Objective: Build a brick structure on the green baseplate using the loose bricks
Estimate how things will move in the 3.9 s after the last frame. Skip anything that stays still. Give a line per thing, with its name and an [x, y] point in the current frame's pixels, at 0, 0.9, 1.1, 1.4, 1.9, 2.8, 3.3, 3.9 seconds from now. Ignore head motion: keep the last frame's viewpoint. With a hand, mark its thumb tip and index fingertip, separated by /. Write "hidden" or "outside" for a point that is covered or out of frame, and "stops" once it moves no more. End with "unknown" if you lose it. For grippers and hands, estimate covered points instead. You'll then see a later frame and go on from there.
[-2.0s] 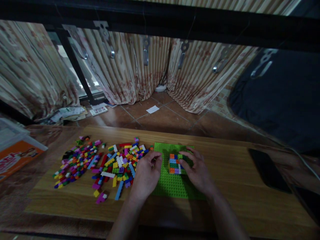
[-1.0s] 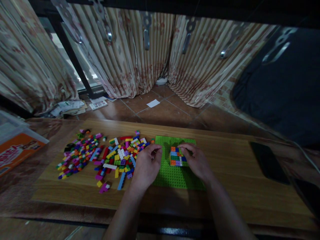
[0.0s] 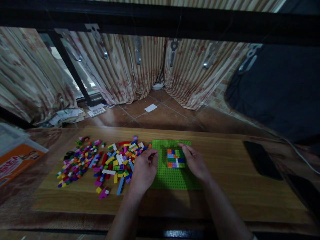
left hand: [157, 154]/[160, 153] [156, 155]/[160, 154] [156, 156]/[161, 154] [159, 155]/[163, 154] [149, 151]/[152, 148] [89, 151]/[89, 150] stops
right hand: [183, 146]/[176, 145] [178, 151]/[176, 150] [177, 151]/[176, 151] [176, 153]/[176, 152] [189, 146]/[184, 144] [148, 179]/[147, 174] [142, 178]/[140, 176] [145, 171]/[144, 165]

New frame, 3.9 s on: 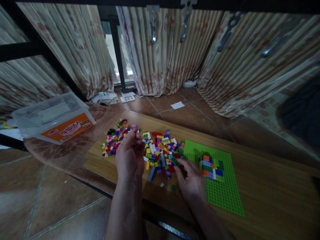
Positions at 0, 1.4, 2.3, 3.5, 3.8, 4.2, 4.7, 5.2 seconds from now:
small lavender brick: hidden hidden hidden hidden hidden hidden [211, 161] [221, 165]
left hand: [137, 132]/[136, 130] [108, 132]/[109, 132] [112, 134]/[111, 131] [118, 131]/[118, 130] [118, 131]/[118, 130] [128, 130]/[128, 129] [215, 159]/[214, 166] [225, 163]/[217, 173]
right hand: [177, 167]/[176, 160] [155, 162]/[153, 157] [149, 159]/[149, 155] [158, 158]/[155, 156] [152, 158]/[151, 157] [153, 155]/[152, 154] [218, 161]/[209, 158] [218, 167]/[212, 163]

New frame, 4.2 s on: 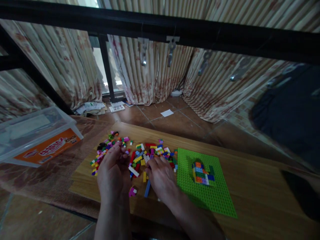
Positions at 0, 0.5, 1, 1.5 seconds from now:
small lavender brick: hidden [204, 169] [212, 171] [202, 164]
left hand: [123, 146]/[122, 144] [207, 167]/[206, 174] [215, 169]/[210, 179] [196, 169]/[196, 163]
right hand: [149, 168]/[147, 167] [210, 168]/[202, 166] [210, 174]/[204, 170] [206, 165]/[202, 162]

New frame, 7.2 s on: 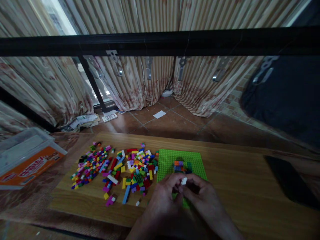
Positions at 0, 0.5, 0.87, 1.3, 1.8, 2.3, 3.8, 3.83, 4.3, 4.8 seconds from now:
long white brick: [183, 181] [191, 181] [184, 172] [184, 169] [184, 169] stops
left hand: [179, 194]/[188, 180] [184, 185]/[186, 184] [178, 171]/[183, 175] [179, 169]/[182, 173] [178, 169]/[183, 174] [175, 167]/[177, 164] [172, 163]/[173, 164] [170, 162]/[171, 163] [125, 152]/[127, 151] [111, 154]/[114, 153]
right hand: [180, 186]/[179, 186] [188, 182]/[186, 182] [190, 174]/[186, 170] [191, 170]/[190, 165] [190, 168]/[191, 165] [188, 167]/[191, 165] [191, 166]/[192, 166] [193, 165]/[193, 166] [179, 178]/[177, 175] [157, 192]/[154, 190]

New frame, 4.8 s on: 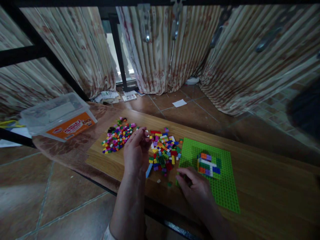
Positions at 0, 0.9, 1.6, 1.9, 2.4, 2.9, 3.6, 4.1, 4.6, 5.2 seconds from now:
left hand: [144, 129]/[145, 129] [140, 128]/[141, 128] [139, 129]/[141, 129] [139, 129]/[141, 128] [138, 130]/[140, 128] [148, 130]/[148, 130] [201, 156]/[204, 154] [208, 156]/[210, 156] [207, 157]/[208, 157] [206, 157]/[206, 156]
right hand: [179, 176]/[175, 173] [175, 165]/[174, 161] [179, 160]/[177, 151] [177, 160]/[173, 156] [175, 150]/[174, 148] [175, 151]/[173, 153] [213, 159]/[208, 157] [234, 162]/[226, 160] [229, 162]/[222, 160] [225, 162]/[218, 161]

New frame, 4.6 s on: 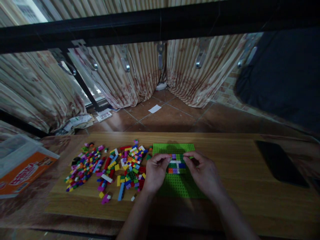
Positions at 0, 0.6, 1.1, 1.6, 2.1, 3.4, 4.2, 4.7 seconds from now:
left hand: [171, 159]/[172, 158] [171, 159]/[171, 158] [170, 160]/[169, 158] [170, 159]/[170, 159] [118, 151]/[118, 152] [88, 157]/[90, 159] [60, 167]/[61, 168] [63, 164]/[68, 164]
right hand: [186, 158]/[182, 158] [183, 159]/[180, 159] [181, 159]/[179, 160] [184, 157]/[183, 157] [175, 161]/[174, 160] [150, 175]/[148, 172] [124, 161]/[123, 162] [116, 157]/[119, 157]

